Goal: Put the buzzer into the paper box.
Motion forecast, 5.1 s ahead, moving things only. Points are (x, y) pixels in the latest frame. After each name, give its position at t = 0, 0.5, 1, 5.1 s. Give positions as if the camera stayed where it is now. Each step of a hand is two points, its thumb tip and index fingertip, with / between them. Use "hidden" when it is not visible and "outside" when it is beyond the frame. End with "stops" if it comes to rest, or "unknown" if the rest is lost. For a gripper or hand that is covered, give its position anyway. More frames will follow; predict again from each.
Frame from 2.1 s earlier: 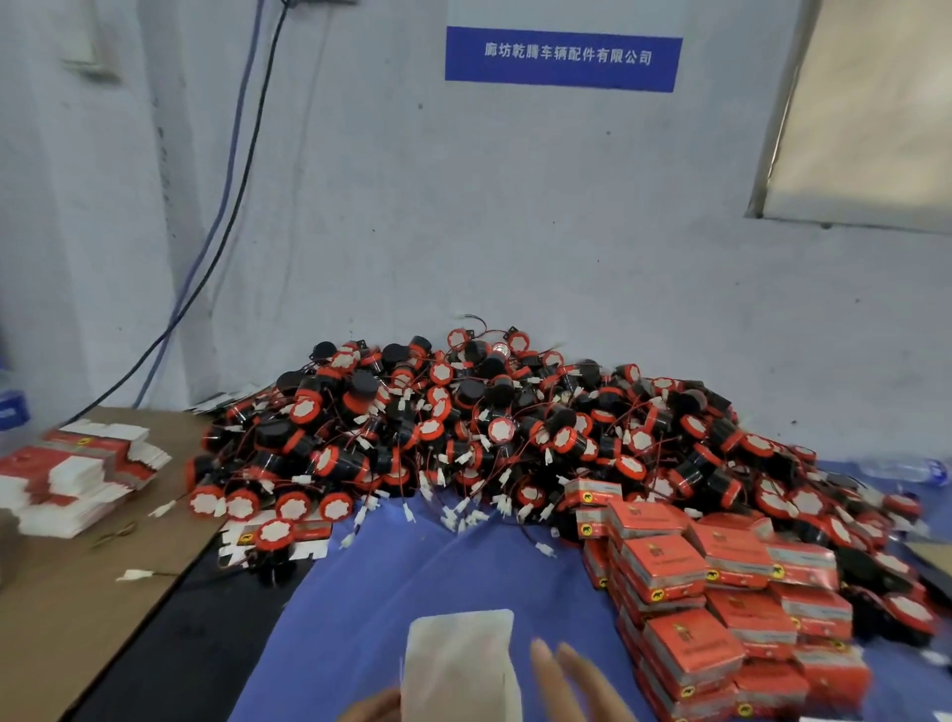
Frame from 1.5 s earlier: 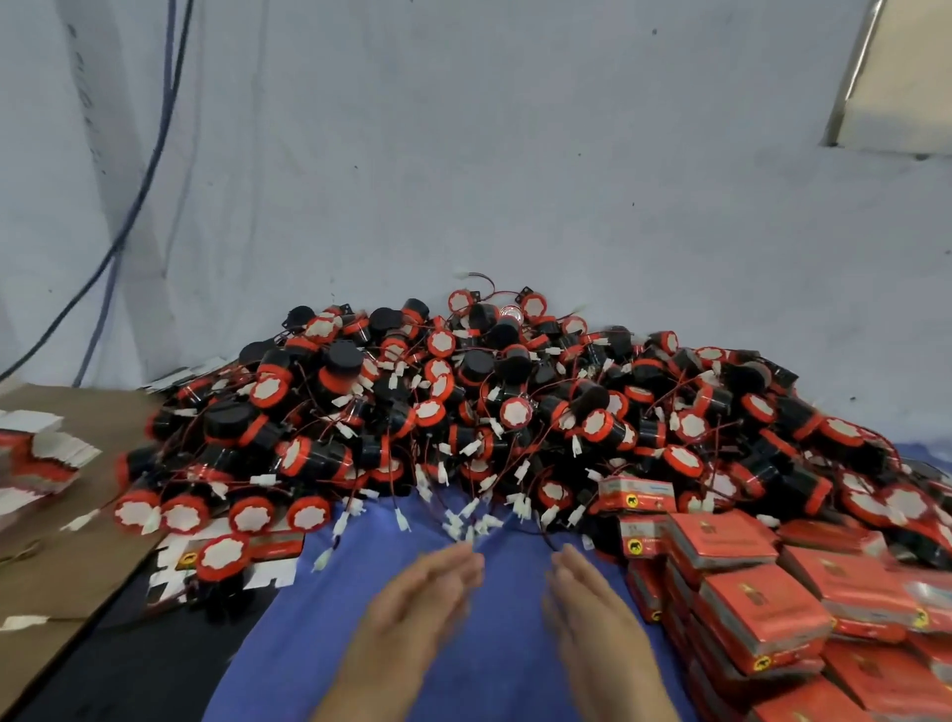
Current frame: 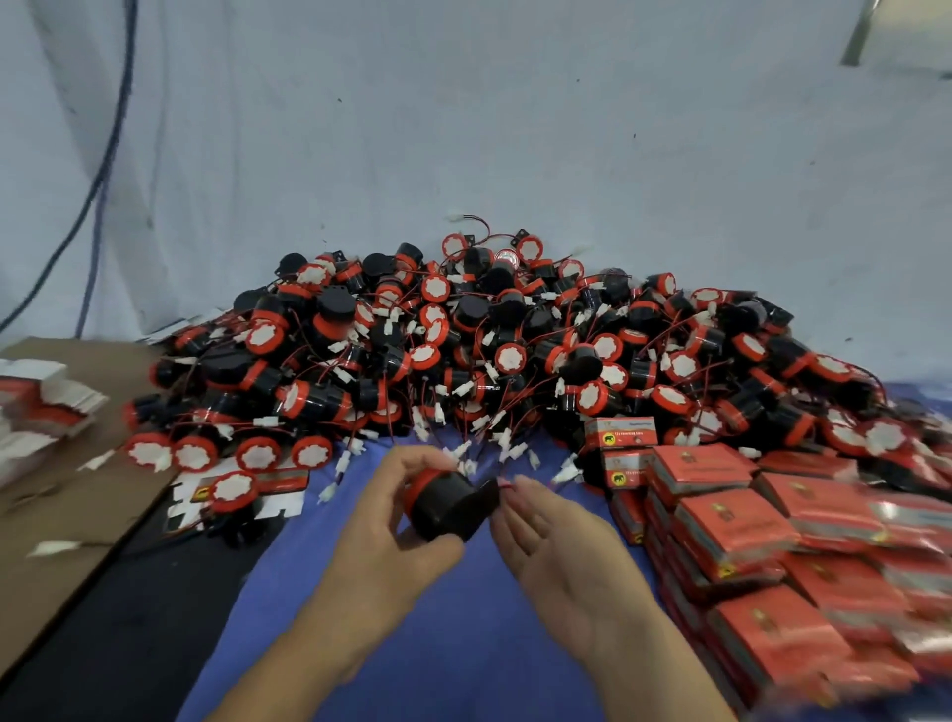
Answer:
red and black buzzer: (446, 503) outside outside hidden
left hand: (464, 542)/(463, 468) outside/(437, 677) outside unknown
right hand: (515, 484)/(514, 475) (566, 646)/(552, 675) outside unknown

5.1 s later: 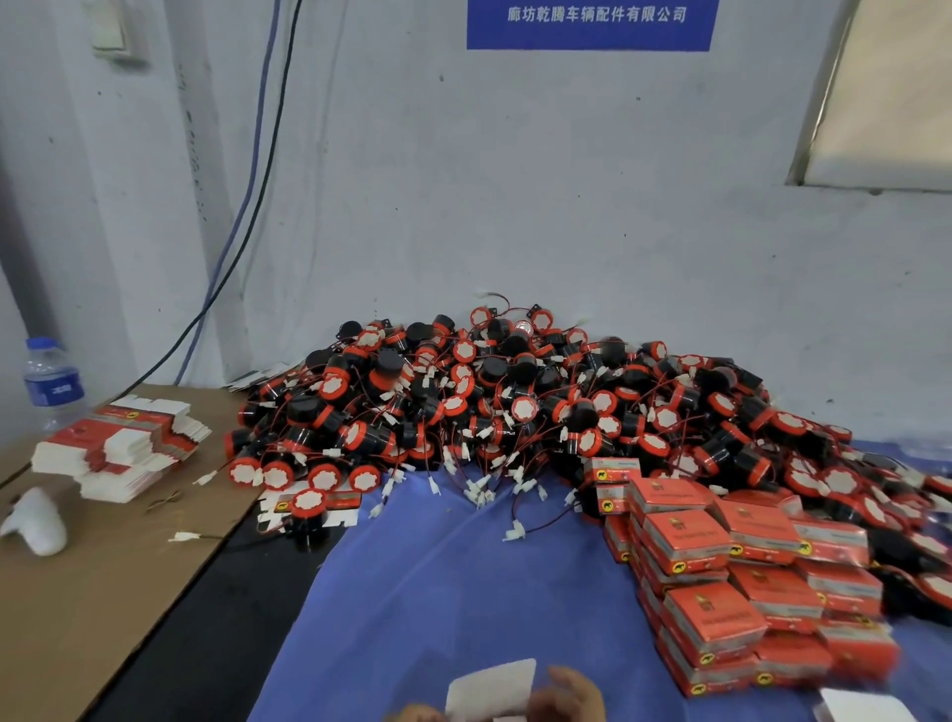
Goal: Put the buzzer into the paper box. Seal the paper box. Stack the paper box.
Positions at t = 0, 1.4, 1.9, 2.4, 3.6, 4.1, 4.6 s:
red paper box: hidden hidden (566, 711) (786, 566) stops
red paper box: (866, 709) (866, 709) (866, 709) (866, 709) outside outside outside

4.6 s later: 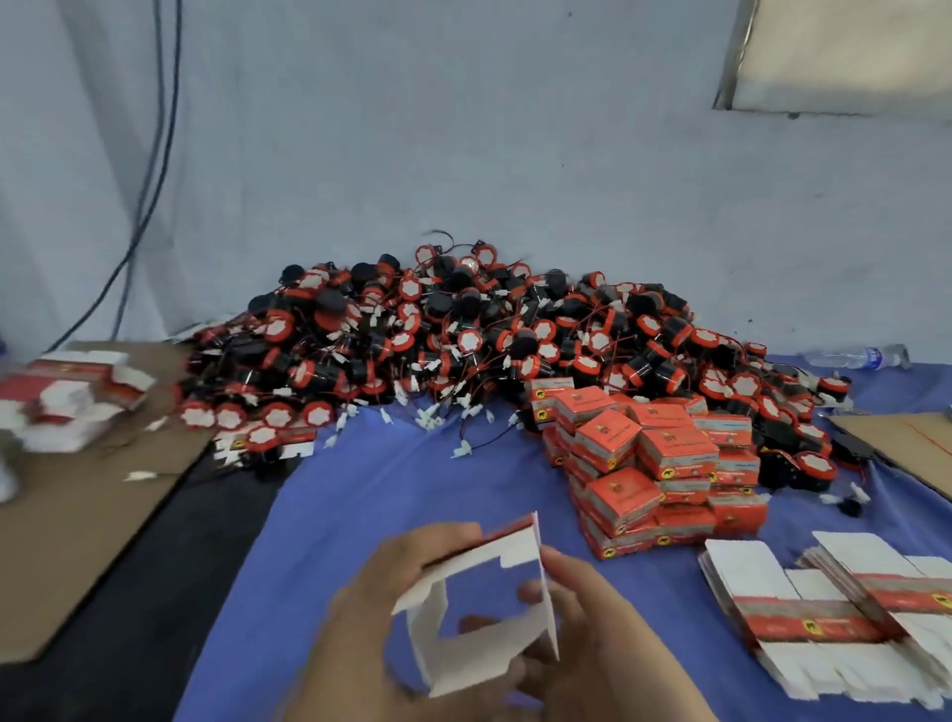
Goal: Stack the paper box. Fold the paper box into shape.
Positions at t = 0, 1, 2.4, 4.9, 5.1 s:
red paper box: (476, 603) (462, 676) (444, 660) hidden hidden
left hand: (513, 629)/(494, 527) (469, 677)/(476, 557) (432, 652)/(448, 615) unknown
right hand: (530, 554)/(485, 568) (472, 629)/(450, 595) (458, 669)/(498, 609) unknown

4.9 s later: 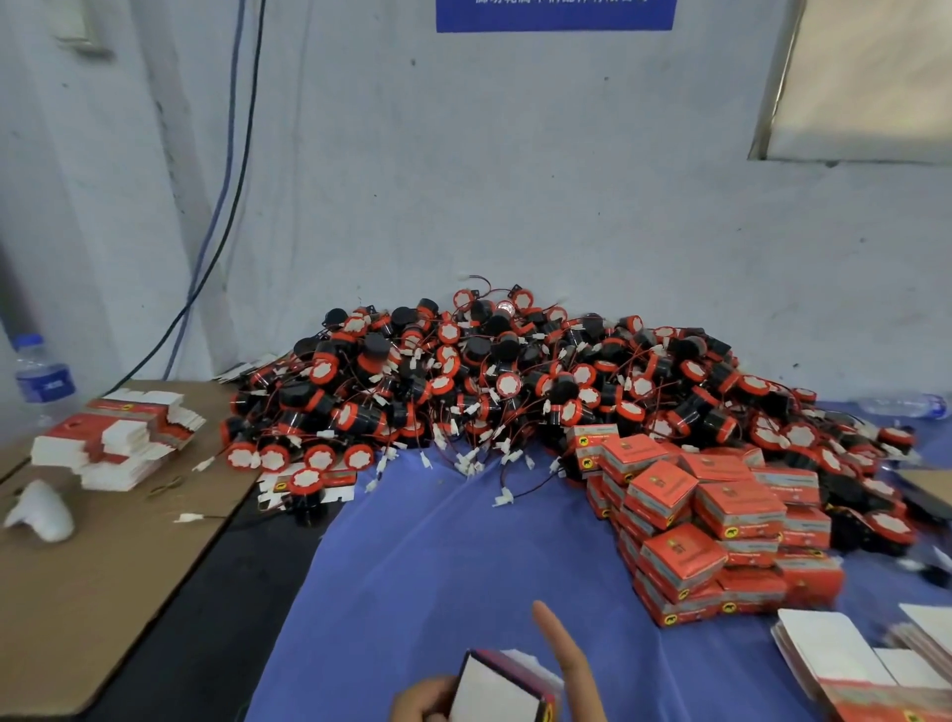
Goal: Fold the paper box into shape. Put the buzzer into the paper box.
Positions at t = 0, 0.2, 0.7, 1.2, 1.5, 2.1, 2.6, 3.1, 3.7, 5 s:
red and black buzzer: hidden hidden hidden (402, 411) (402, 411) (370, 407) (388, 415) (415, 402) (437, 437) (448, 673)

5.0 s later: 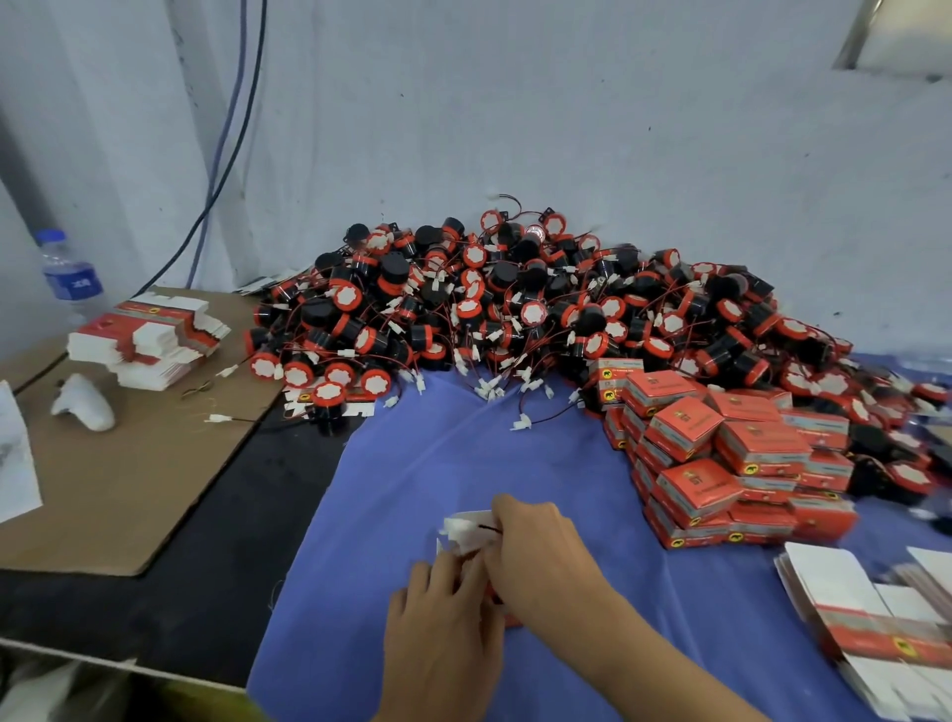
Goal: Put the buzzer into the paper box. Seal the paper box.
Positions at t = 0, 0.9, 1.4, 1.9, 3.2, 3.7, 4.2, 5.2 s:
red paper box: (476, 566) (472, 568) (482, 567) (483, 571) (491, 599) (489, 612) (501, 550) (498, 477)
red and black buzzer: (470, 569) (462, 586) hidden hidden hidden hidden hidden hidden
left hand: (497, 642)/(501, 580) (491, 609)/(505, 556) (466, 613)/(457, 576) (469, 586)/(466, 593) (500, 625)/(493, 569) (488, 577)/(488, 573) (494, 535)/(494, 533) (493, 497)/(497, 499)
right hand: (492, 530)/(509, 539) (483, 543)/(489, 555) (465, 581)/(444, 576) (477, 591)/(481, 593) (517, 628)/(514, 576) (512, 602)/(501, 574) (518, 560)/(507, 528) (516, 494)/(507, 489)

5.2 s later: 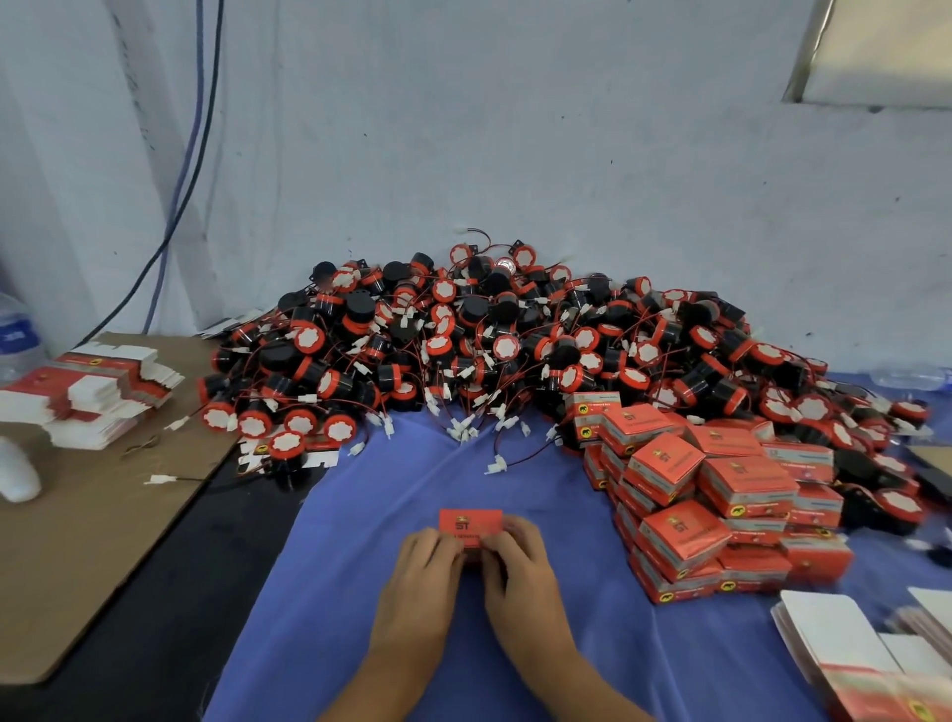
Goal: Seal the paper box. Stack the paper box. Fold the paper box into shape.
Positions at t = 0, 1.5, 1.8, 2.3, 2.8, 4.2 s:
red paper box: (470, 531) (718, 618) stops
red paper box: (870, 677) (857, 681) (855, 666) (814, 564) (501, 469) (470, 522)
left hand: (463, 558)/(468, 559) outside/(852, 652) (856, 708)/(842, 632) (817, 603)/(855, 546) (530, 518)/(463, 416) (455, 514)/(465, 464)
right hand: (488, 552)/(479, 546) (899, 696)/(880, 654) (877, 686)/(889, 644) (819, 605)/(861, 580) (525, 444)/(480, 462) (487, 491)/(471, 495)

